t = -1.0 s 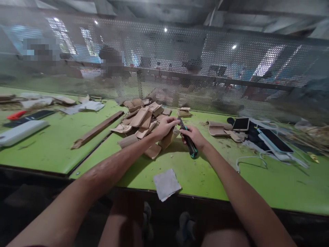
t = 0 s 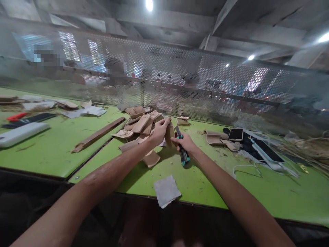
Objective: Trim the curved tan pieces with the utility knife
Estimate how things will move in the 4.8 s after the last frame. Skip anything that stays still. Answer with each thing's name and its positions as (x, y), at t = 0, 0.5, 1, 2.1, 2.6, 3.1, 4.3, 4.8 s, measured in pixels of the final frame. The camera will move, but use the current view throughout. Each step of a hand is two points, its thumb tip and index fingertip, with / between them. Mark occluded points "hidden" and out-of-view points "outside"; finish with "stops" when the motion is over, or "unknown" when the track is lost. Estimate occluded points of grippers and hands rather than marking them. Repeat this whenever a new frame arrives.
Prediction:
teal and black utility knife: (182, 146) (191, 142) (192, 143) (192, 143) (187, 143) (192, 142) (191, 134) (186, 132)
curved tan piece: (169, 134) (178, 135) (180, 137) (180, 136) (177, 134) (170, 140) stops
left hand: (172, 116)/(169, 124) (177, 126)/(174, 128) (178, 129)/(175, 134) (177, 131)/(178, 132) (182, 130)/(181, 132) (179, 134)/(178, 133) (172, 128)/(172, 132) unknown
right hand: (170, 137)/(175, 136) (181, 137)/(187, 134) (182, 137)/(187, 135) (182, 137)/(187, 135) (178, 137)/(181, 135) (185, 134)/(188, 133) (187, 131)/(189, 132) (182, 136)/(183, 133)

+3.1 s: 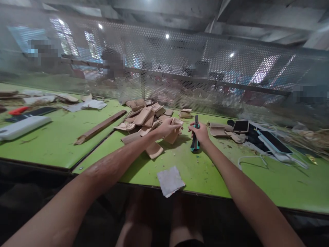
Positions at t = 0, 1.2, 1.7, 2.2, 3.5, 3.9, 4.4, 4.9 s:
teal and black utility knife: (195, 134) (195, 126) (189, 125) stops
curved tan piece: (173, 133) (171, 132) (172, 134) (173, 137) (172, 138) (172, 138) (176, 139) (175, 141)
left hand: (182, 126)/(181, 126) (175, 120)/(175, 125) unknown
right hand: (188, 127)/(191, 125) (190, 124)/(192, 125) (185, 128)/(187, 125) (183, 126)/(185, 129) (181, 128)/(183, 128) (180, 129)/(182, 129) (185, 128)/(186, 127) (184, 128)/(185, 129)

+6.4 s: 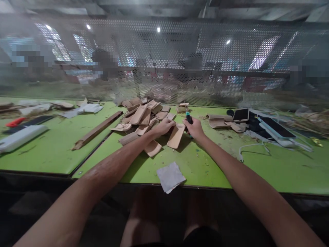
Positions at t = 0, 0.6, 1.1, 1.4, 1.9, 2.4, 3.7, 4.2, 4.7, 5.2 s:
teal and black utility knife: (189, 119) (189, 120) (189, 121) (191, 119) (194, 117) (198, 115) (191, 136) (191, 138) (191, 136) (189, 137)
curved tan piece: (176, 136) (176, 137) (177, 138) (179, 137) (179, 125) (182, 119) (175, 126) stops
left hand: (176, 124)/(173, 128) (176, 125)/(172, 129) (176, 124)/(174, 128) (179, 124)/(177, 129) (174, 120)/(173, 115) (176, 126)/(174, 120) (179, 122)/(178, 119) (182, 126)/(179, 126) stops
right hand: (183, 121)/(184, 122) (183, 122)/(184, 122) (183, 122)/(184, 122) (183, 120)/(185, 121) (186, 115)/(188, 118) (188, 118)/(192, 116) (187, 139)/(191, 138) (187, 140)/(193, 137) (186, 138)/(192, 137) (185, 140)/(189, 136)

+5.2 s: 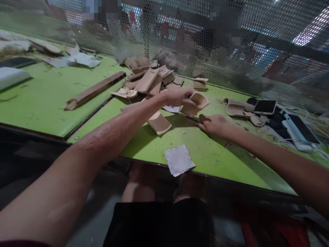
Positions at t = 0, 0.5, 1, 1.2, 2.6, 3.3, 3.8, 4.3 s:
left hand: (201, 109)/(195, 108) (200, 104)/(195, 104) (200, 104)/(191, 103) (199, 104)/(187, 101) (198, 107)/(192, 105) (198, 107)/(191, 106) (196, 107)/(189, 106) (196, 108)/(195, 105)
right hand: (197, 123)/(201, 120) (195, 124)/(200, 123) (198, 121)/(203, 121) (197, 121)/(202, 120) (194, 123)/(197, 119) (192, 123)/(194, 120) (192, 124)/(194, 121) (196, 128)/(201, 127)

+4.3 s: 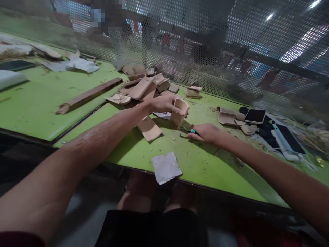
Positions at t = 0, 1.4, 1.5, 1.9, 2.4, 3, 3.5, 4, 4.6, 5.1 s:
teal and black utility knife: (193, 132) (189, 130) (188, 130) (186, 130) (190, 128) (189, 131) (189, 130) (185, 130) (192, 127) (189, 127)
left hand: (185, 115)/(185, 113) (199, 99)/(189, 110) (199, 99)/(189, 109) (200, 99)/(191, 108) (200, 99)/(190, 109) (202, 99)/(191, 110) (197, 94)/(188, 108) (193, 91)/(185, 104) (196, 93)/(185, 104) (196, 93)/(187, 105)
right hand: (187, 135)/(192, 133) (184, 132)/(191, 130) (183, 133)/(190, 130) (182, 133)/(188, 130) (184, 130)/(190, 127) (185, 132)/(191, 131) (184, 131)/(190, 129) (181, 133)/(189, 133) (189, 129)/(193, 127) (185, 129)/(191, 127)

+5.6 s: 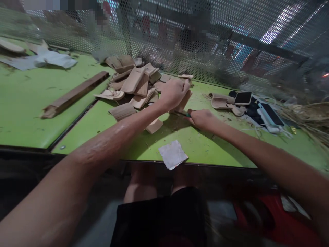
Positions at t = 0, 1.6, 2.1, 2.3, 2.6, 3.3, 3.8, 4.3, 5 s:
left hand: (190, 79)/(183, 91) (189, 78)/(181, 95) (189, 78)/(179, 94) (190, 78)/(179, 93) (190, 78)/(182, 94) (191, 77)/(178, 92) (192, 78)/(175, 90) (190, 78)/(177, 91) (187, 73)/(177, 88)

